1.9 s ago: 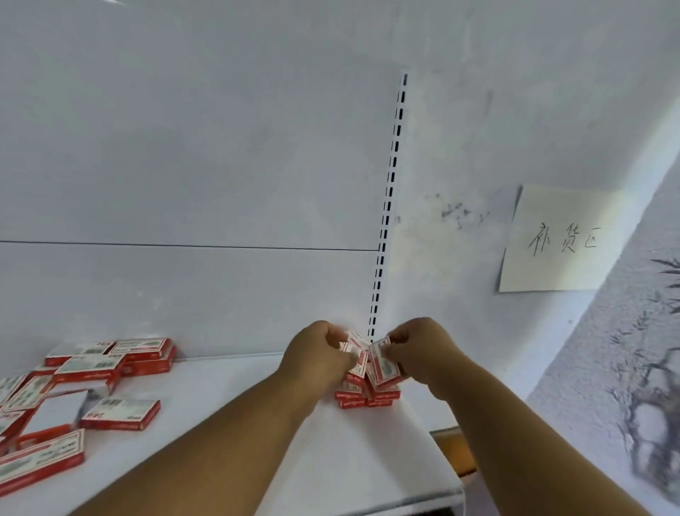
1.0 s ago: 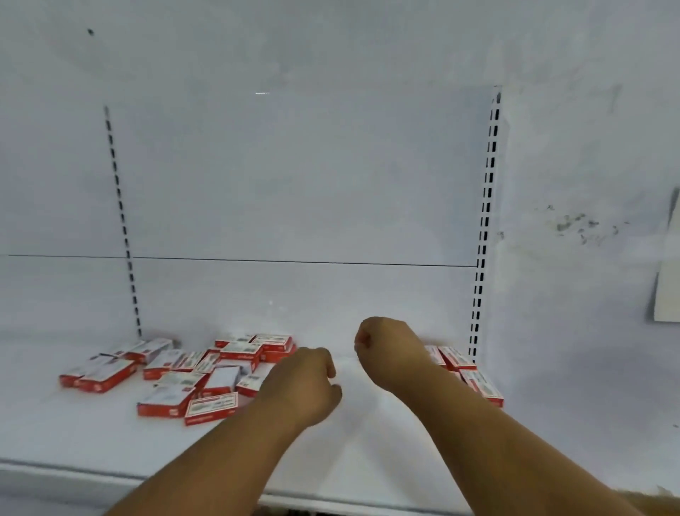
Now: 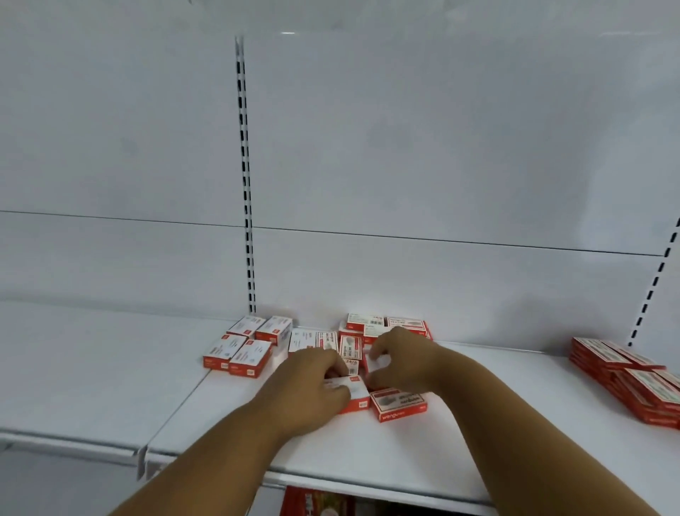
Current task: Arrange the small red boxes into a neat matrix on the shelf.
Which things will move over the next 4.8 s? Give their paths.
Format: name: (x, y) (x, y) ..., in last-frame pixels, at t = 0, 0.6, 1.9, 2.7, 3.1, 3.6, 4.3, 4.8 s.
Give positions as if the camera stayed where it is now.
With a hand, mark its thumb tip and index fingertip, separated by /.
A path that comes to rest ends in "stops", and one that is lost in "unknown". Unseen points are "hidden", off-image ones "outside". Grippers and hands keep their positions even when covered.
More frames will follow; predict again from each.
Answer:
white and red box: (348, 393) (317, 351) (247, 319) stops
white and red box: (377, 365) (398, 335) (271, 321) stops
small red staple box: hidden (342, 370) (342, 370) (342, 370) (360, 377) (417, 318) (577, 333) (627, 330)
small red staple box: (398, 402) (398, 402) (398, 402) (398, 402) (386, 408) (473, 320) (679, 361) (669, 321)
left hand: (351, 385)/(354, 366) (333, 364)/(320, 326) (249, 305)/(249, 299) (322, 354)/(334, 340) (353, 383)/(353, 362) (414, 324)/(415, 314) (590, 357)/(576, 331) (651, 335)/(639, 321)
right hand: (363, 376)/(368, 350) (412, 310)/(384, 327) (277, 312)/(285, 317) (341, 358)/(358, 346) (364, 385)/(384, 371) (474, 308)/(461, 321) outside outside

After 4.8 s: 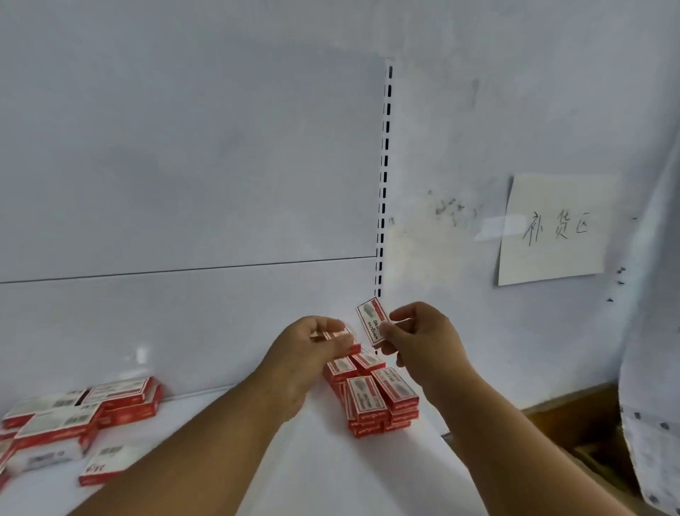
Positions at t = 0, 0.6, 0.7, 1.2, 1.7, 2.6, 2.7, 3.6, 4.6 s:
small red staple box: (341, 339) (338, 354) (339, 353) (334, 353) (334, 353) (334, 353) (334, 353) hidden hidden
small red staple box: (374, 321) (361, 351) (360, 352) (364, 349) (364, 349) (364, 349) (364, 349) hidden hidden
small red staple box: (58, 425) (58, 425) (58, 425) (58, 425) (75, 419) (51, 379) (49, 391) (292, 348) (374, 388)
small red staple box: (118, 392) (118, 392) (118, 392) (117, 392) (116, 393) (124, 362) (125, 365) (344, 336) (400, 387)
left hand: (352, 343)/(345, 330) (345, 346)/(345, 342) (341, 340)/(339, 333) (181, 375)/(187, 363) (59, 430)/(78, 392) (35, 389)/(52, 374) (38, 397)/(55, 379) (285, 362)/(280, 345) (356, 366)/(349, 365)
right hand: (382, 325)/(389, 321) (365, 335)/(372, 343) (359, 332)/(365, 335) (187, 350)/(199, 329) (112, 412)/(123, 384) (112, 373)/(120, 370) (107, 384)/(122, 368) (345, 319)/(331, 339) (377, 340)/(381, 330)

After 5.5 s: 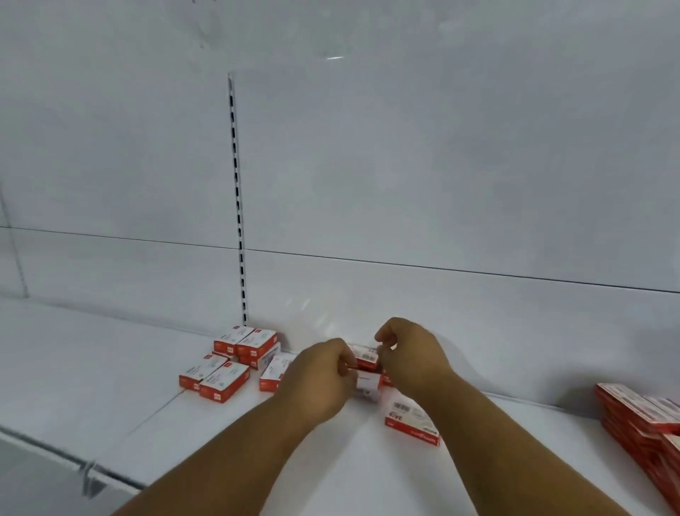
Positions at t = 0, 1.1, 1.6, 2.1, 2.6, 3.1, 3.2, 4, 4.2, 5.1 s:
small red staple box: (362, 355) (351, 321) (363, 329) (496, 365) outside outside stops
small red staple box: (412, 419) (429, 340) (413, 327) (570, 370) outside hidden hidden hidden hidden hidden
white and red box: (277, 371) (277, 371) (277, 371) (277, 371) (277, 371) (277, 371) (277, 371) (284, 375) (284, 373) (192, 346)
white and red box: (367, 384) (367, 384) (367, 384) (367, 384) (367, 384) (367, 384) (367, 384) (355, 378) (352, 377) (225, 349)
left hand: (355, 368)/(356, 361) (329, 314)/(348, 320) (360, 345)/(364, 327) (493, 384)/(480, 341) outside outside/(670, 433) (631, 442)/(620, 429) (276, 378)/(291, 338) (283, 384)/(290, 329) (182, 364)/(200, 319)
right hand: (386, 344)/(377, 335) (424, 323)/(405, 329) (406, 331)/(405, 314) (571, 372)/(582, 348) outside outside (652, 388)/(659, 392) (341, 384)/(349, 360) (328, 382)/(353, 351) (217, 332)/(226, 335)

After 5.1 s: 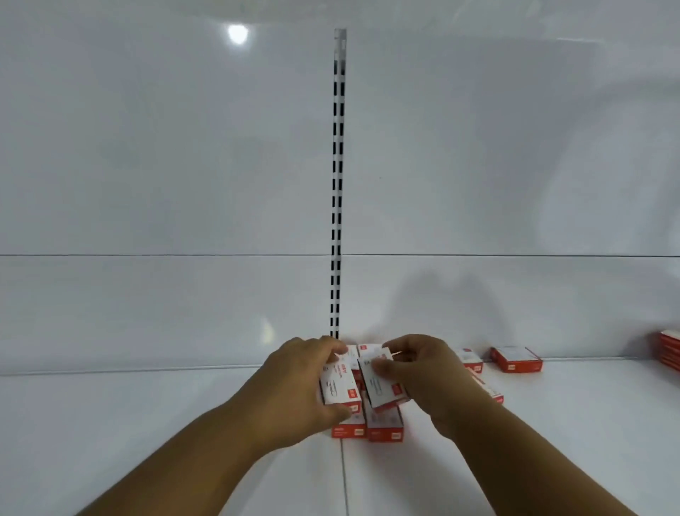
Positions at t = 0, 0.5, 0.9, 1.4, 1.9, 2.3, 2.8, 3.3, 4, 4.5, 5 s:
white and red box: (340, 384) (351, 398) (348, 396) stops
white and red box: (384, 378) (379, 391) stops
small red staple box: (448, 383) (448, 383) (448, 383) (465, 384) (491, 350) (480, 347) (584, 364) outside outside stops
small red staple box: (486, 389) (486, 389) (475, 383) (524, 336) (556, 334) (549, 336) (620, 337) outside outside stops
white and red box: (467, 360) (467, 360) (467, 360) (467, 360) (467, 360) (467, 360) (467, 360) (467, 360) (467, 360) (467, 360) (481, 360)
white and red box: (516, 359) (516, 359) (516, 359) (516, 359) (516, 359) (516, 359) (516, 359) (516, 359) (516, 359) (516, 359) (503, 347)
left hand: (361, 410)/(358, 349) (367, 407)/(361, 365) (436, 403)/(431, 370) (478, 386)/(457, 353) (509, 342)/(489, 332) (489, 354)/(479, 333) (593, 372)/(587, 355) outside (674, 318)/(660, 306) (496, 351)/(489, 333) (493, 363)/(474, 343)
right hand: (372, 360)/(378, 360) (377, 363)/(388, 369) (457, 396)/(478, 370) (532, 349)/(524, 330) (557, 338)/(540, 328) (546, 338)/(536, 332) (632, 342)/(629, 317) outside (672, 299)/(675, 296) (547, 345)/(532, 335) (514, 341)/(511, 345)

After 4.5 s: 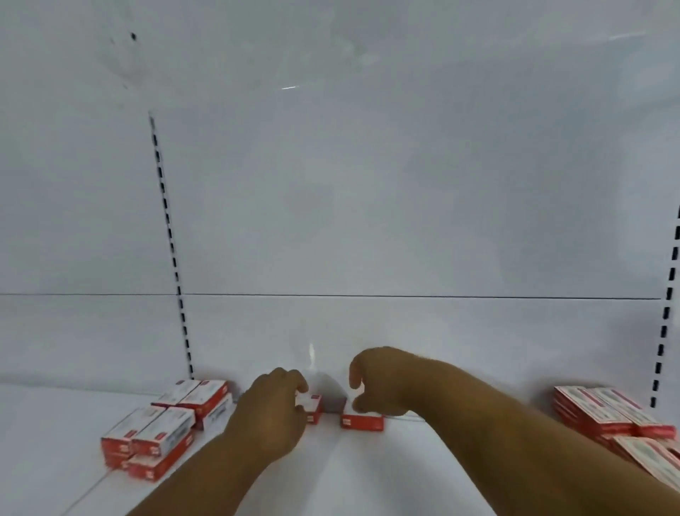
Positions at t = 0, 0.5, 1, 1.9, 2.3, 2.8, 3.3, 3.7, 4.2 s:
small red staple box: (667, 474) (667, 474) (667, 474) (667, 474) (667, 474) (667, 474) outside outside outside
white and red box: (309, 406) (313, 412) (289, 362) (172, 388) (166, 385) stops
white and red box: (362, 416) (348, 398) (343, 387) (200, 388) stops
left hand: (304, 400)/(312, 381) (309, 414)/(303, 390) (287, 372)/(276, 343) (162, 366)/(168, 365) (217, 383)/(235, 364) outside/(644, 482) outside outside outside
right hand: (357, 400)/(362, 387) (341, 392)/(346, 396) (337, 380)/(332, 376) (190, 365)/(212, 356) (258, 346)/(264, 349) outside outside outside outside

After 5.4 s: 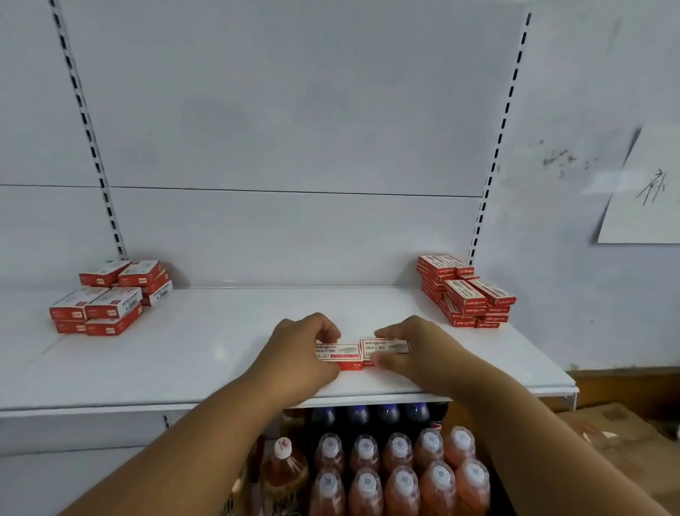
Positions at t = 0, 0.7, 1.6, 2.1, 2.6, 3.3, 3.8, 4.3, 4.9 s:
small red staple box: hidden hidden hidden (469, 291) (449, 273) (348, 334) (358, 337) (366, 337) hidden
small red staple box: hidden hidden hidden (499, 288) (492, 271) (393, 335) (386, 337) (388, 337) (402, 337)
small red staple box: (338, 353) (350, 358) (352, 357) (353, 356) (353, 356) (353, 356) (359, 358) (366, 357) hidden
small red staple box: (385, 349) (399, 358) (399, 363) (399, 363) (399, 363) (399, 363) (393, 361) (401, 358) (405, 360)
left hand: (336, 367)/(342, 339) (352, 365)/(358, 338) (450, 307)/(445, 288) (481, 286)/(454, 273) (446, 277)/(448, 258) (335, 321)/(353, 323) (371, 349)/(368, 313) (378, 363)/(374, 320) (406, 330)/(404, 296)
right hand: (372, 354)/(374, 333) (396, 364)/(388, 340) (486, 288)/(478, 282) (500, 290)/(501, 279) (501, 282)/(495, 267) (408, 324)/(391, 321) (381, 342)/(382, 319) (389, 367)/(378, 331) (422, 324)/(417, 308)

